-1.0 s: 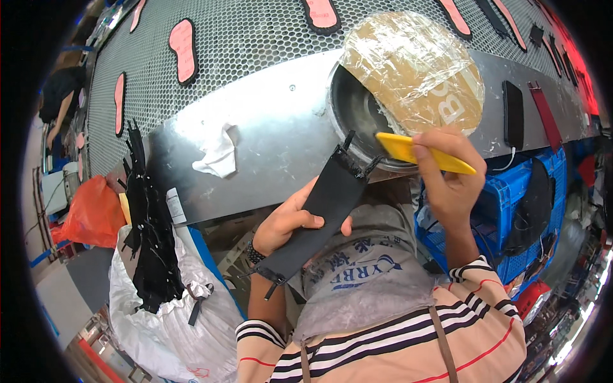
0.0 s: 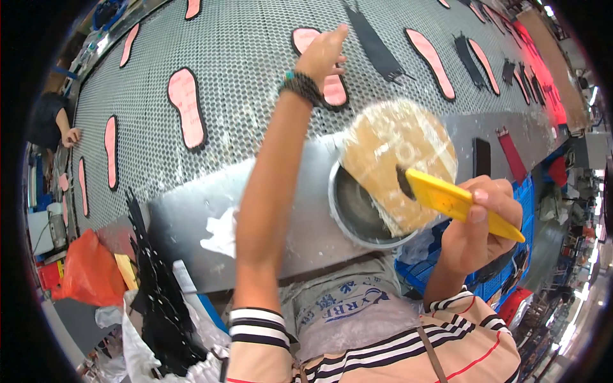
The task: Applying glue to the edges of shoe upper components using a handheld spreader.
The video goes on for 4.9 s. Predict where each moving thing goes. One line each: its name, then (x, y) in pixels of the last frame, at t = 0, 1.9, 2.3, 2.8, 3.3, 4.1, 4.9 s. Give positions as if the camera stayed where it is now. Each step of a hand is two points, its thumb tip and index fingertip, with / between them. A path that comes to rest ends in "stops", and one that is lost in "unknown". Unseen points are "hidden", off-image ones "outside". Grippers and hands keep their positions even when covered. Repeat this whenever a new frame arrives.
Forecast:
yellow glue brush: (460, 204) (366, 232) (368, 227) (352, 250) (348, 265) (360, 273) (383, 282)
black shoe upper strip: hidden (280, 325) (255, 266) (267, 245) (264, 254) (243, 281) (234, 275)
left hand: (344, 34)/(349, 46) (293, 331)/(305, 319) (281, 256)/(280, 250) (297, 240)/(286, 228) (291, 248)/(281, 237) (266, 266)/(271, 259) (267, 294)/(267, 280)
right hand: (473, 206)/(483, 196) (366, 231)/(365, 223) (370, 226)/(368, 219) (352, 253)/(351, 244) (347, 263)/(344, 255) (356, 267)/(359, 265) (378, 268)/(374, 263)

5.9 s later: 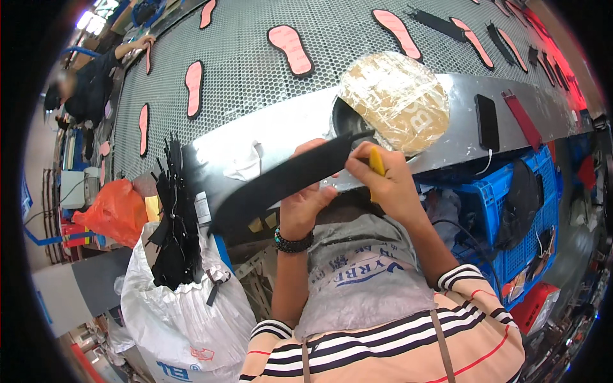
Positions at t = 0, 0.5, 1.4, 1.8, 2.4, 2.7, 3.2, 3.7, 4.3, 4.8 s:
yellow glue brush: (376, 161) (377, 140) (367, 150) (378, 144) (388, 156) (389, 154) (358, 138) (417, 157) (464, 185) (450, 166)
black shoe upper strip: (285, 179) (263, 183) (283, 182) (292, 181) (287, 172) (293, 180) (296, 183) (272, 149) (405, 32) (405, 32)
left hand: (325, 179)/(316, 143) (290, 166)/(294, 160) (315, 164)/(316, 160) (324, 164)/(326, 162) (317, 154)/(316, 150) (319, 157)/(319, 155) (320, 160)/(319, 157) (307, 154)/(305, 144) (332, 65)/(343, 68) (153, 200)/(150, 200)
right hand: (348, 162)/(352, 167) (376, 137)/(373, 129) (365, 148)/(366, 140) (376, 140)/(379, 135) (384, 153)/(386, 146) (380, 150)/(382, 144) (360, 133)/(361, 125) (414, 148)/(418, 146) (467, 177)/(467, 176) (462, 158)/(458, 157)

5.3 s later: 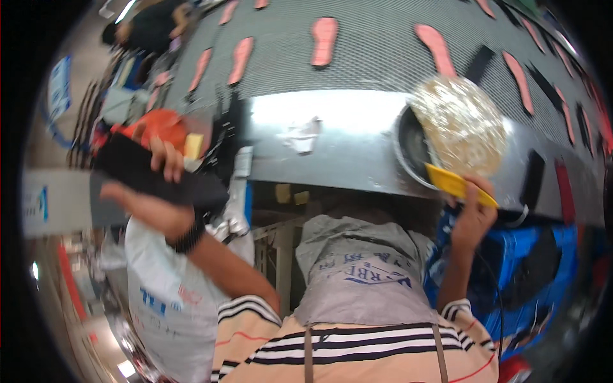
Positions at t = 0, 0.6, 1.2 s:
yellow glue brush: (460, 187) (424, 165) (424, 165)
black shoe upper strip: (158, 175) (339, 228) (326, 152)
left hand: (105, 186)/(134, 123) (354, 248)/(369, 245) (347, 151)/(346, 151)
right hand: (469, 183)/(465, 177) (424, 163)/(426, 157) (423, 160)/(426, 155)

